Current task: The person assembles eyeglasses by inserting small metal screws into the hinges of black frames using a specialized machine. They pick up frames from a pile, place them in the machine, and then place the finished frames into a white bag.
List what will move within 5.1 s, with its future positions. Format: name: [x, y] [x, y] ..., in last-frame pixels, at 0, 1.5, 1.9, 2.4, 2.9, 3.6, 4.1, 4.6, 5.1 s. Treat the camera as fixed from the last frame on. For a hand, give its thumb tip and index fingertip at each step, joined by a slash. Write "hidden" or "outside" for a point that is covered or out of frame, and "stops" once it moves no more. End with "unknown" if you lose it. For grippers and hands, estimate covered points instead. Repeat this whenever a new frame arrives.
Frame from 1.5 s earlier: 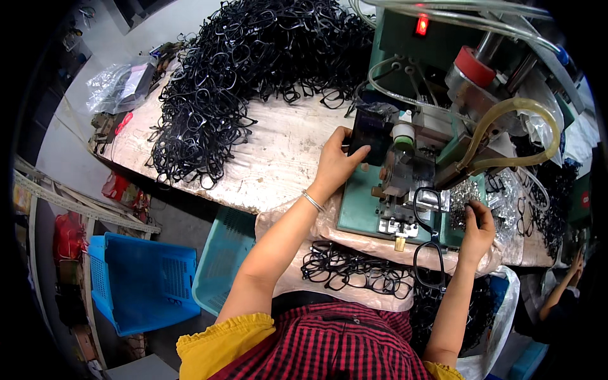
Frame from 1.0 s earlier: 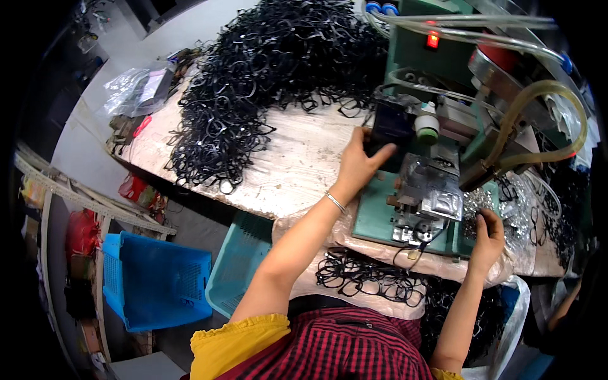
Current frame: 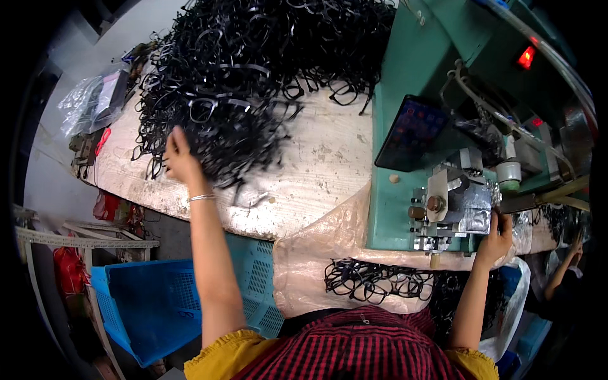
tangled bunch of black eyeglass frames: [230, 138] [296, 130] stops
black eyeglass frame: hidden hidden hidden hidden [498, 279] [518, 244] [478, 265] [469, 268] [470, 263]
left hand: [178, 130]/[174, 133] [406, 173]/[366, 130] [392, 175]/[357, 137] [333, 117]/[327, 121] [444, 248]/[464, 238] [490, 223]/[501, 218] [454, 270]/[471, 267] [422, 289]/[438, 279] [284, 167]/[271, 163]
right hand: [495, 215]/[498, 211] [488, 209]/[490, 204] [488, 213]/[490, 208] [490, 223]/[492, 218] [478, 202]/[491, 178] [484, 228]/[499, 194] [496, 205]/[500, 202] [476, 196]/[480, 187] [488, 191]/[491, 186]

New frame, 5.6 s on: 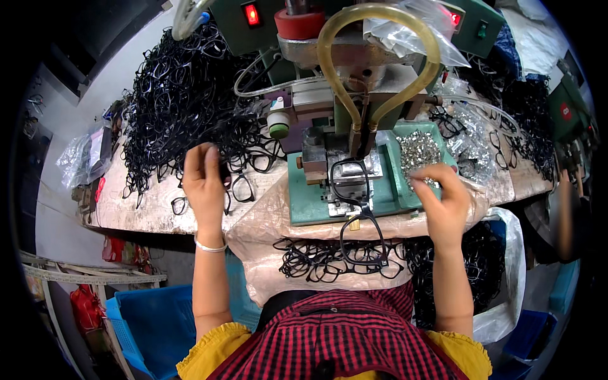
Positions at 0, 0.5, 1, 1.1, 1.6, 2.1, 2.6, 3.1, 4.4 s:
black eyeglass frame: [219, 171] [222, 166] [361, 210] [360, 208] [361, 212] [358, 210] [358, 210] [358, 210] hidden
black eyeglass frame: hidden hidden hidden hidden hidden hidden [216, 189] [223, 175] [354, 211]
left hand: [216, 150]/[220, 151] [212, 167]/[219, 157] [353, 223]/[360, 215] [359, 224]/[366, 214] [357, 227]/[363, 217] [237, 174]/[240, 169] [220, 185]/[203, 176] [205, 160]/[233, 161] [330, 241]/[340, 236]
right hand: [417, 184]/[418, 175] [366, 154]/[381, 122] [416, 164]/[421, 156] [419, 163]/[424, 157] [409, 155]/[407, 146] [408, 152]/[409, 143] [439, 198]/[440, 190] [371, 152]/[384, 124] [438, 163]/[440, 156]

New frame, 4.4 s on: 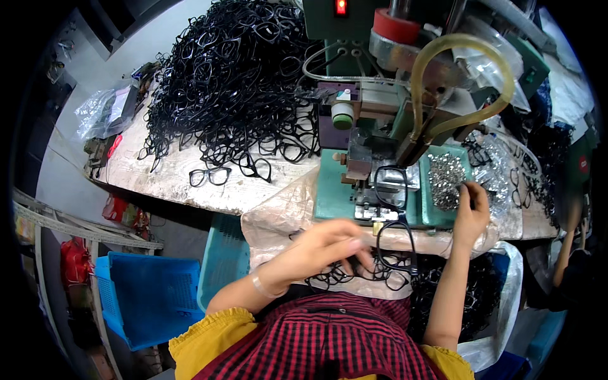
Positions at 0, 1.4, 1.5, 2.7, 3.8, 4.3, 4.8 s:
black eyeglass frame: hidden [238, 120] [233, 107] [402, 216] [386, 219] hidden hidden
black eyeglass frame: hidden [284, 205] [284, 205] [284, 205] [293, 182] [303, 104] [393, 216]
left hand: [359, 244]/[368, 240] [241, 104]/[248, 102] [236, 95]/[244, 93] [373, 261]/[386, 257] [275, 152]/[289, 163] [304, 84]/[323, 91] [407, 199]/[411, 216]
right hand: [463, 188]/[466, 183] [411, 162]/[425, 140] [411, 162]/[424, 139] [444, 177]/[448, 174] [419, 165]/[429, 147] [409, 169]/[426, 137] [446, 185]/[450, 181]

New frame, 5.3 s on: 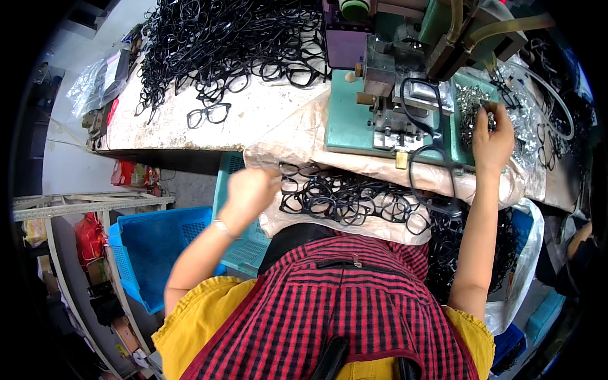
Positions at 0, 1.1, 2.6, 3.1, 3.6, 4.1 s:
black eyeglass frame: hidden [267, 79] outside outside [288, 60] outside
left hand: [283, 181]/[279, 178] [262, 64]/[260, 64] [334, 10]/outside outside [306, 52]/[308, 37] outside
right hand: [483, 112]/[487, 110] [449, 88]/[462, 71] [443, 87]/[449, 81] [440, 82]/[472, 53] [448, 95]/[454, 83] [432, 81]/[449, 65]

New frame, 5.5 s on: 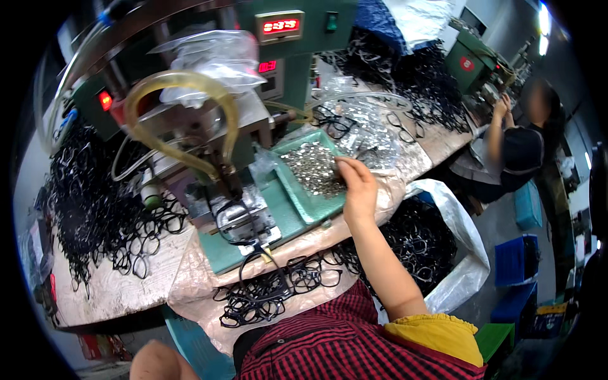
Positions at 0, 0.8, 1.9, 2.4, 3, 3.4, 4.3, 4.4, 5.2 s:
black eyeglass frame: hidden hidden [201, 277] [251, 249] [246, 254] [246, 254] [246, 254] [246, 254] hidden
black eyeglass frame: hidden hidden hidden hidden hidden [150, 241] [124, 206] [131, 226] [253, 250]
left hand: [210, 343]/[214, 340] [141, 244]/[138, 236] [215, 291]/[219, 287] [239, 266]/[251, 258] [142, 220]/[143, 213] [145, 237]/[144, 234] [121, 221]/[116, 205] [142, 234]/[136, 219] [186, 302]/[186, 295]
right hand: [332, 163]/[327, 157] [301, 197]/[299, 190] [329, 191]/[333, 181] [293, 175]/[291, 167] [293, 163]/[291, 157] [338, 197]/[339, 191] [233, 191]/[240, 159] [240, 195]/[239, 167] [309, 171]/[306, 166]

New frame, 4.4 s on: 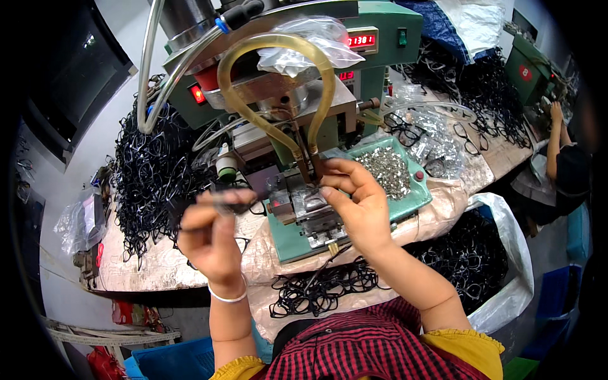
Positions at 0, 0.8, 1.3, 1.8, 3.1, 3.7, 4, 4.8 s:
black eyeglass frame: [219, 204] [327, 242] [327, 242] hidden hidden hidden hidden hidden
black eyeglass frame: hidden hidden hidden [218, 249] [331, 238] [326, 240] stops
left hand: [231, 212]/[229, 199] [252, 280]/[254, 273] [216, 220]/[210, 213] [204, 229]/[202, 227] [323, 256]/[334, 242] [238, 249]/[230, 237] [223, 225]/[220, 219] [212, 209]/[220, 208]
right hand: [324, 191]/[325, 166] [385, 176]/[383, 171] [372, 181]/[371, 175] [357, 185]/[353, 174] [412, 177]/[420, 159] [417, 151]/[421, 154] [383, 172]/[387, 169] [339, 183]/[338, 172]

